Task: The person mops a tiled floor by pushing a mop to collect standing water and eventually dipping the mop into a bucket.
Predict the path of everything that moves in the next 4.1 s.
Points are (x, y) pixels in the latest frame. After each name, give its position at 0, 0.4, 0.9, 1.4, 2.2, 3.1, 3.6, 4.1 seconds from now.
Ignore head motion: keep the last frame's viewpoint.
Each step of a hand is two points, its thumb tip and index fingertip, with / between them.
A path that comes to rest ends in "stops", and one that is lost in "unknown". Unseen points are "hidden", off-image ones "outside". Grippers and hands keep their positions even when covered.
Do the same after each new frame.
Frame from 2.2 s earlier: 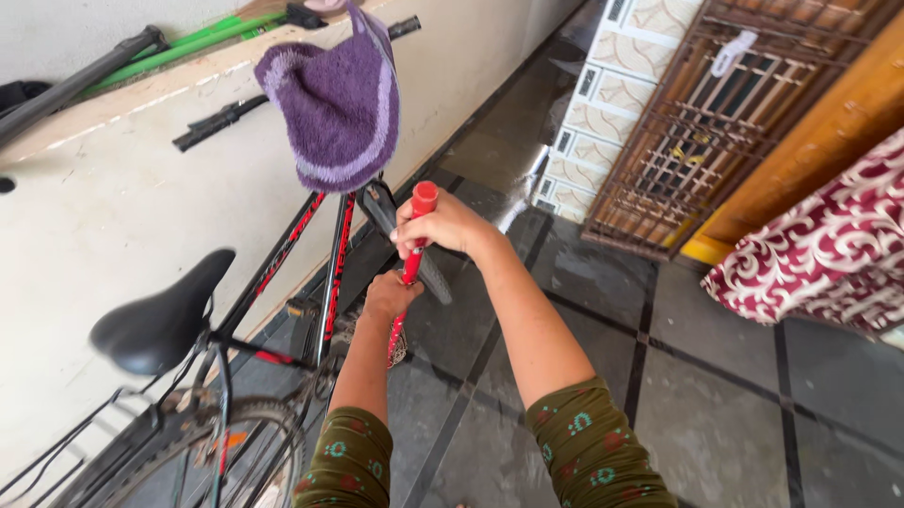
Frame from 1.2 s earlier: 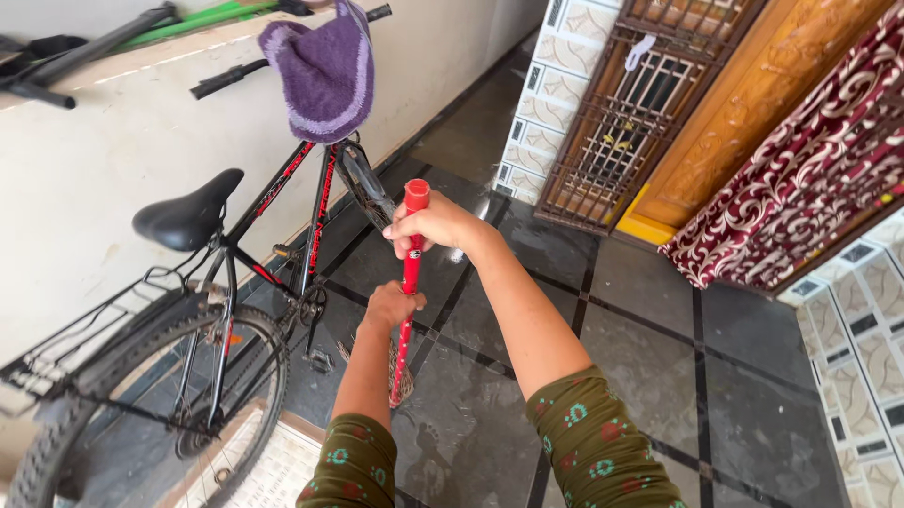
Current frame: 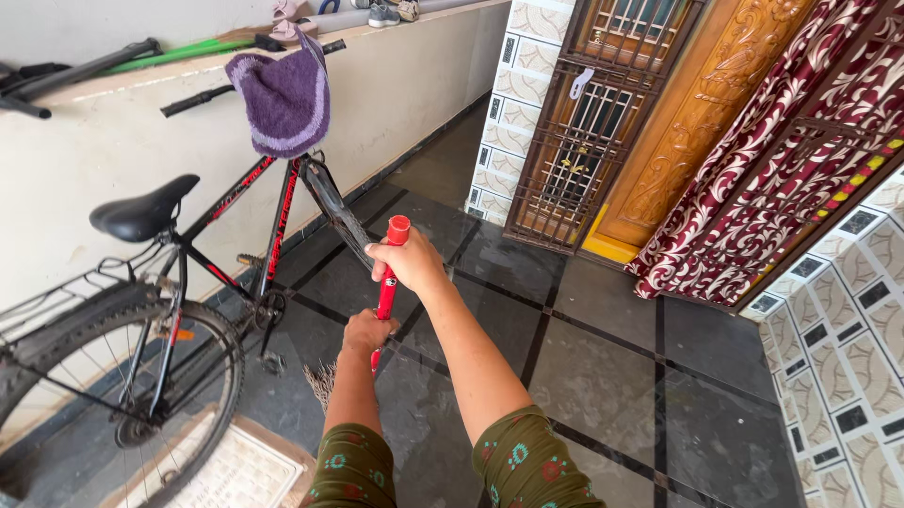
red-handled string mop: (383, 313) (418, 397) outside outside outside hidden outside outside
left hand: (395, 325)/(387, 324) (429, 397)/(414, 390) (459, 495)/(447, 493) outside outside unknown
right hand: (370, 247)/(380, 267) (409, 339)/(426, 361) (428, 445)/(445, 473) outside outside unknown

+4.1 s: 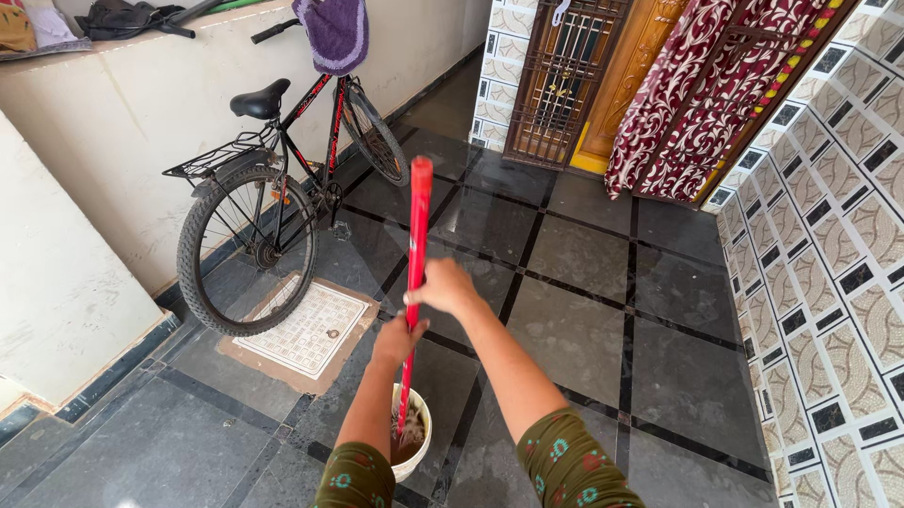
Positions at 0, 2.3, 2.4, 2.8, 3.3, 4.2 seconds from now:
red-handled string mop: (414, 299) (609, 82) (604, 89) (537, 206) (542, 222) (527, 176)
left hand: (426, 322)/(410, 321) (617, 88)/(609, 49) (609, 97)/(600, 60) (548, 191)/(537, 179) (554, 197)/(543, 184) (535, 194)/(524, 196)

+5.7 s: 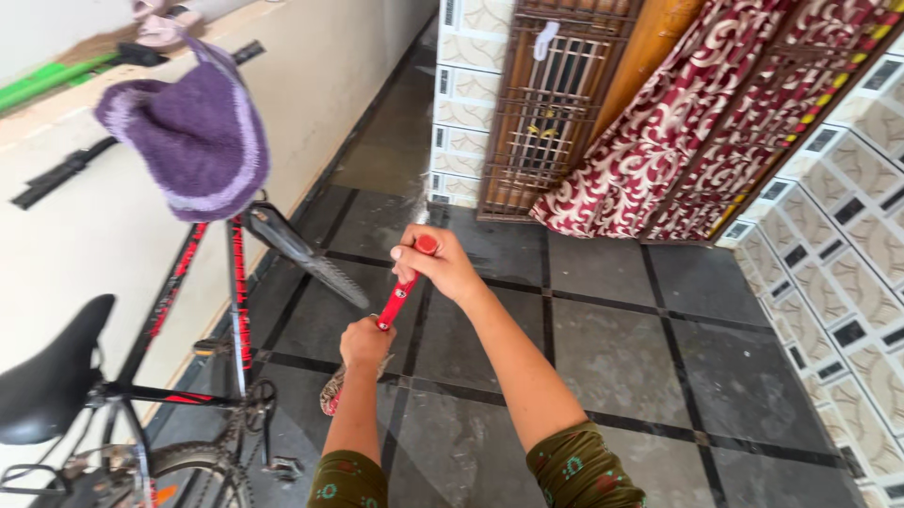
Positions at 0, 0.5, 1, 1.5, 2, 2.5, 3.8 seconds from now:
red-handled string mop: (383, 323) (371, 312) (386, 310) (392, 313) (396, 320) (373, 311) (305, 271)
left hand: (391, 326)/(383, 325) (383, 319)/(376, 319) (398, 319)/(391, 316) (403, 321)/(397, 316) (408, 327)/(399, 323) (390, 320)/(379, 318) (321, 280)/(306, 287)
right hand: (395, 252)/(406, 262) (374, 231)/(387, 241) (402, 226)/(413, 238) (411, 227)/(422, 239) (417, 236)/(427, 249) (378, 220)/(395, 237) (279, 228)/(286, 230)

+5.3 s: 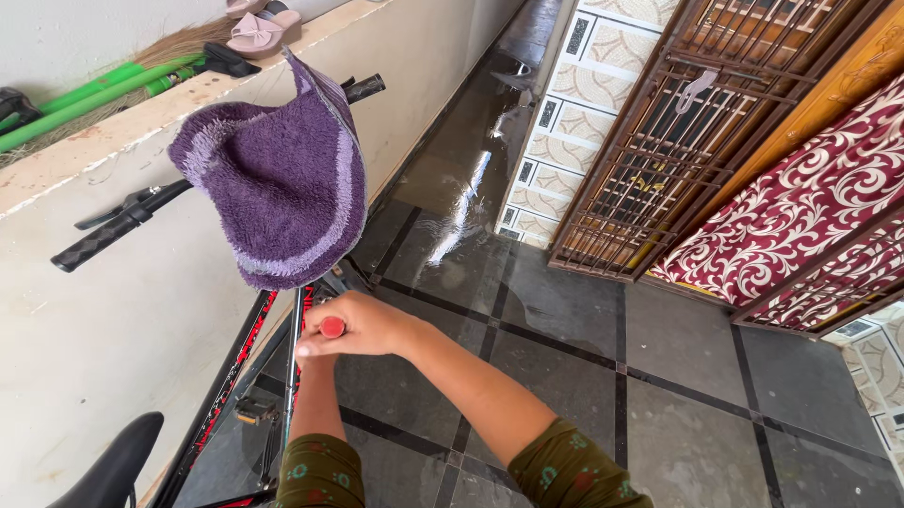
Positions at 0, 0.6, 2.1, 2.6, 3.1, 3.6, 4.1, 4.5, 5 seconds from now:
red-handled string mop: (331, 333) (358, 331) (506, 364) (508, 317) (508, 301) (613, 309) (695, 343) (772, 358) (782, 358)
left hand: (356, 320)/(339, 312) (363, 338)/(349, 333) (503, 344)/(482, 340) (502, 304)/(486, 305) (513, 294)/(495, 283) (603, 315)/(583, 312) (677, 350)/(658, 340) (745, 367)/(713, 365) (752, 365)/(731, 359)
right hand: (305, 353)/(316, 346) (357, 296)/(385, 299) (511, 351)/(521, 353) (501, 276)/(521, 284) (530, 279)/(544, 285) (652, 274)/(666, 287) (752, 302)/(774, 324) (864, 255)/(853, 295) (895, 253)/(898, 278)

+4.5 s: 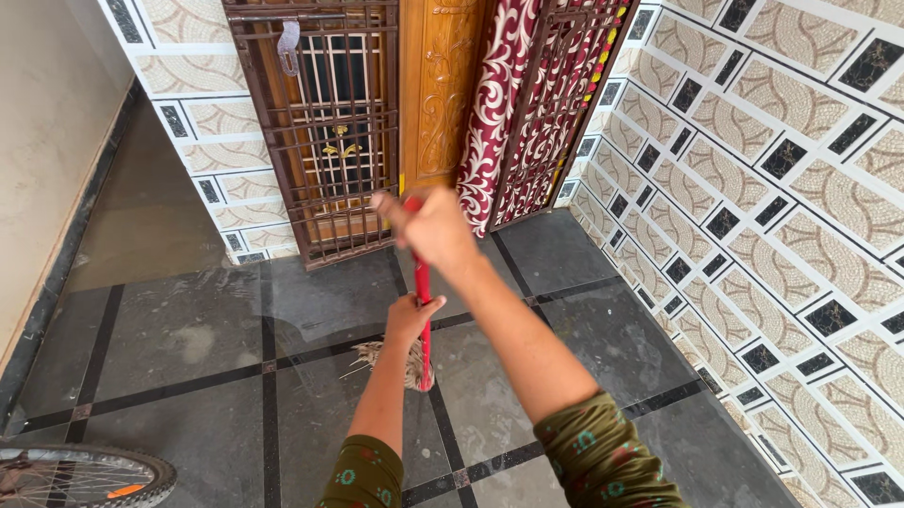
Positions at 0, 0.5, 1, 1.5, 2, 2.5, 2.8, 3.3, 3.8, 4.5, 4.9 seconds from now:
red-handled string mop: (424, 299) (431, 295) (408, 298) (408, 293) (349, 310) (330, 299) (291, 318) (264, 315) (244, 310) (245, 313) (256, 347)
left hand: (443, 300)/(427, 309) (444, 297)/(432, 298) (418, 302)/(409, 299) (420, 300)/(406, 296) (363, 312)/(351, 308) (345, 306)/(337, 308) (306, 316)/(300, 318) (288, 318)/(280, 324) (280, 311)/(266, 314) (280, 314)/(269, 320) (285, 339)/(272, 344)
right hand: (372, 196)/(401, 232) (414, 174)/(433, 195) (390, 229)/(408, 246) (395, 175)/(412, 194) (318, 250)/(340, 259) (297, 191)/(315, 207) (243, 252)/(264, 261) (187, 212)/(215, 220) (149, 186)/(184, 194) (148, 199)/(183, 208) (166, 254)/(204, 258)

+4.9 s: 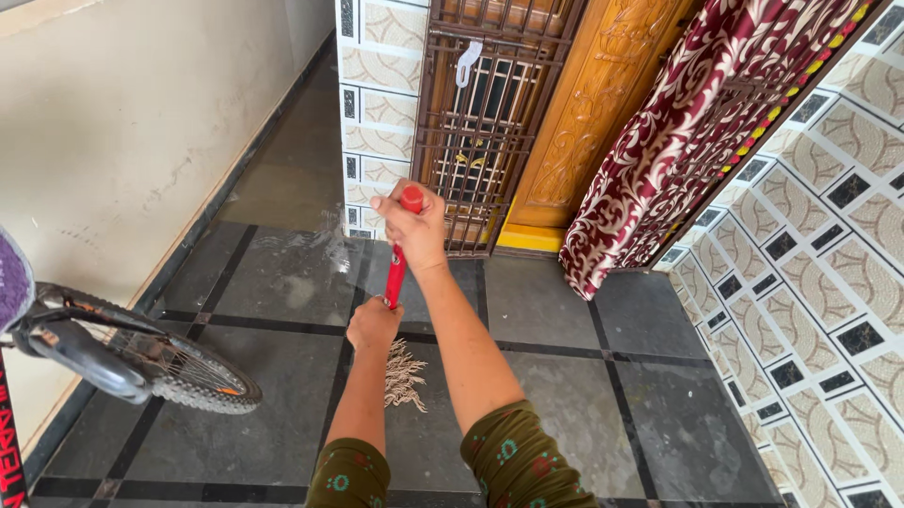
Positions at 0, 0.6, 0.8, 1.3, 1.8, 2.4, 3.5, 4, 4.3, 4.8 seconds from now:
red-handled string mop: (390, 302) (401, 348) (401, 351) (393, 369) (382, 387) (443, 416) (621, 436) (613, 399) (606, 354) (619, 304)
left hand: (400, 305)/(387, 306) (409, 344)/(395, 343) (411, 349)/(396, 345) (403, 364)/(391, 358) (388, 383)/(371, 371) (434, 410)/(416, 399) (596, 418)/(578, 407) (587, 374)/(568, 368) (587, 337)/(567, 339) (597, 308)/(583, 303)
right hand: (374, 201)/(398, 213) (391, 275)/(414, 284) (391, 282)/(414, 289) (380, 315)/(398, 323) (375, 325)/(395, 332) (487, 322)/(503, 333) (643, 401)/(654, 413) (644, 358)/(658, 372) (633, 315)/(646, 327) (656, 248)/(663, 259)

